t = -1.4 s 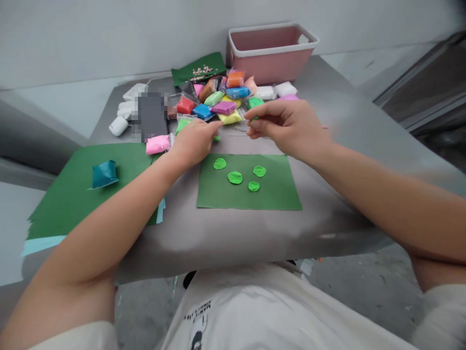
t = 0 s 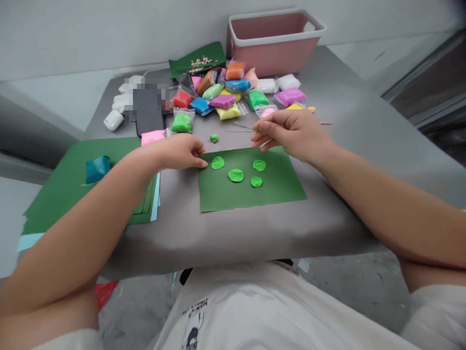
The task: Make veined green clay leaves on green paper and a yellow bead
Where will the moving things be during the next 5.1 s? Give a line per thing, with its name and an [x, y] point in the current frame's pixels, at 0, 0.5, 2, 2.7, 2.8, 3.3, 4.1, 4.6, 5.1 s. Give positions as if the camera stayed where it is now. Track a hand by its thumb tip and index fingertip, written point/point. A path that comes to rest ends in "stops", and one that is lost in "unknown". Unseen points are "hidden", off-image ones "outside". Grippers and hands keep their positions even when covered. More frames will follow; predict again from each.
small green paper sheet: [250, 178] [226, 178] [226, 173] stops
small green clay leaf: [260, 127] hidden [236, 156] [236, 165] [235, 166] [246, 145] [240, 150] [236, 153] [240, 150]
left hand: [204, 165]/[197, 162] [181, 158]/[184, 153] [234, 149]/[233, 145] [246, 155]/[236, 152] [244, 153]/[235, 152] [226, 141]/[225, 148] [219, 147]/[223, 149] [224, 157]/[230, 155] [226, 159]/[226, 148]
right hand: [250, 133]/[254, 134] [246, 139]/[252, 138] [237, 158]/[233, 159] [229, 174]/[234, 164] [230, 174]/[235, 163] [245, 142]/[239, 148] [240, 152]/[241, 155] [238, 152]/[241, 153] [241, 148]/[243, 155]

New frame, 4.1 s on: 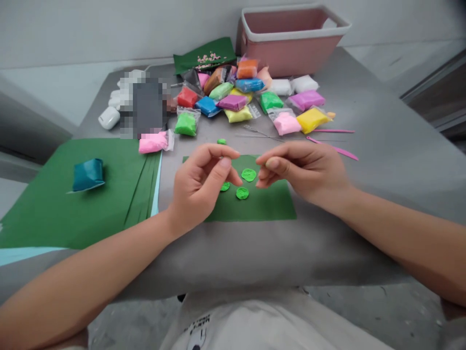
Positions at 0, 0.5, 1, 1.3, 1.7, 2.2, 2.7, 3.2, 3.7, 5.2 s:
small green clay leaf: [258, 163] [253, 165] [258, 161] [260, 159] [264, 156] [258, 169] [262, 175] [256, 174] [255, 174] [266, 178]
left hand: [233, 158]/[238, 160] [239, 170]/[246, 168] [240, 171]/[240, 158] [243, 174]/[241, 156] [242, 174]/[242, 157] [244, 184]/[247, 153] [245, 198]/[257, 162] [235, 175]/[239, 152] [238, 183]/[244, 155] [256, 181]/[248, 161]
right hand: [260, 166]/[258, 166] [257, 166]/[257, 164] [262, 161]/[259, 166] [257, 164]/[259, 168] [257, 161]/[257, 156] [253, 174]/[253, 169] [253, 183]/[255, 175] [265, 196]/[258, 173] [254, 176]/[254, 175] [257, 187]/[262, 173]

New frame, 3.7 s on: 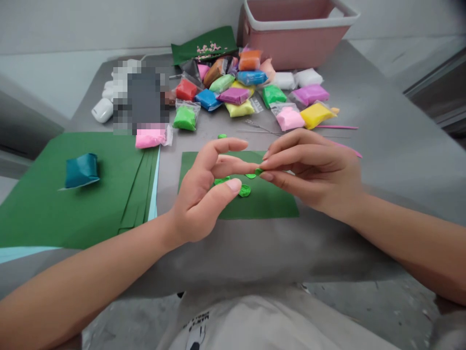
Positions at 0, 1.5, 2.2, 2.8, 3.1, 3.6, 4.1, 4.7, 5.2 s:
small green clay leaf: [259, 171] [271, 176] [261, 183] [260, 172] [257, 170] [257, 172] [263, 167] [255, 168] [254, 171]
left hand: [242, 181]/[248, 150] [260, 179]/[252, 157] [272, 177]/[250, 159] [281, 184]/[245, 156] [271, 177]/[240, 150] [275, 172]/[243, 152] [271, 181]/[247, 152] [264, 165]/[232, 143] [272, 174]/[239, 148]
right hand: [258, 173]/[257, 173] [261, 185]/[266, 170] [254, 201]/[263, 178] [252, 183]/[261, 182] [259, 177]/[253, 172] [252, 183]/[252, 176] [255, 180]/[261, 178] [251, 172]/[252, 168] [249, 178]/[259, 180]

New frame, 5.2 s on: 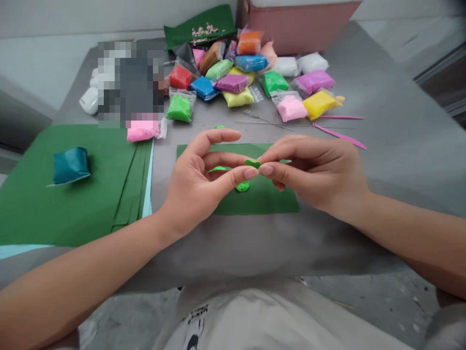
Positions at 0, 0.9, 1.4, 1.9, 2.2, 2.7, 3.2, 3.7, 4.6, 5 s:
small green clay leaf: [252, 164] [255, 166] [264, 157] [272, 154] [268, 156] [268, 154] [275, 143] [269, 155] [270, 147] [260, 175]
left hand: [272, 168]/[236, 140] [260, 149]/[240, 138] [245, 138]/[247, 146] [234, 131]/[236, 141] [230, 130]/[236, 144] [224, 130]/[237, 145] [227, 134]/[237, 145] [230, 138]/[238, 146] [244, 152]/[241, 150] [267, 160]/[255, 158]
right hand: [246, 172]/[257, 174] [252, 170]/[256, 169] [258, 152]/[268, 160] [269, 153]/[272, 152] [265, 154]/[267, 154] [265, 157]/[268, 153] [274, 141]/[268, 139] [273, 155]/[267, 153] [270, 149]/[271, 147] [270, 175]/[257, 186]

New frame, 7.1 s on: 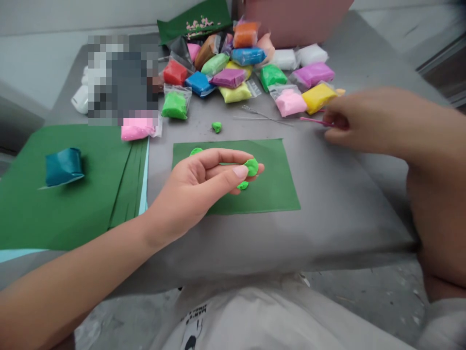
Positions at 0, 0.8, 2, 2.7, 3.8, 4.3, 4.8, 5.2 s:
small green clay leaf: [251, 167] [259, 181] [268, 150] [269, 154] [267, 157] stops
pink plastic sculpting knife: [326, 123] [311, 155] [298, 136] [295, 137] [289, 141] [328, 130] [314, 152] [304, 168]
left hand: [257, 169]/[253, 164] [249, 177]/[251, 159] [168, 120]/[180, 92] [182, 132]/[192, 107] [257, 196]/[259, 184] [253, 188]/[263, 169] [254, 187]/[259, 173] [253, 185]/[260, 169]
right hand: [321, 133]/[335, 133] [260, 178]/[260, 179] [265, 150]/[271, 152] [267, 154]/[277, 155] [270, 156]/[280, 155] [290, 141]/[291, 141] unknown

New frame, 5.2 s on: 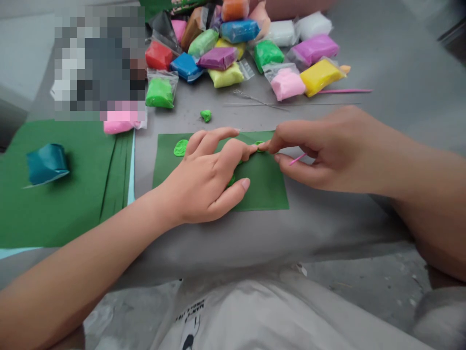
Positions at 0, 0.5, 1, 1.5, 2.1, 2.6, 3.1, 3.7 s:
pink plastic sculpting knife: [299, 157] [303, 147] [349, 90] [326, 95] [344, 67] [300, 112] [295, 132] [293, 133]
left hand: [243, 177]/[252, 161] [243, 178]/[254, 158] [244, 202]/[262, 172] [277, 274]/[268, 191] [305, 267]/[272, 180] [238, 174]/[235, 146] [227, 178]/[238, 146] [231, 174]/[237, 146]
right hand: [279, 161]/[273, 159] [282, 153]/[274, 157] outside/[321, 79] [285, 120]/[293, 111] [288, 101]/[302, 99] [264, 127]/[274, 126] [273, 137]/[269, 138] [273, 138]/[268, 139]

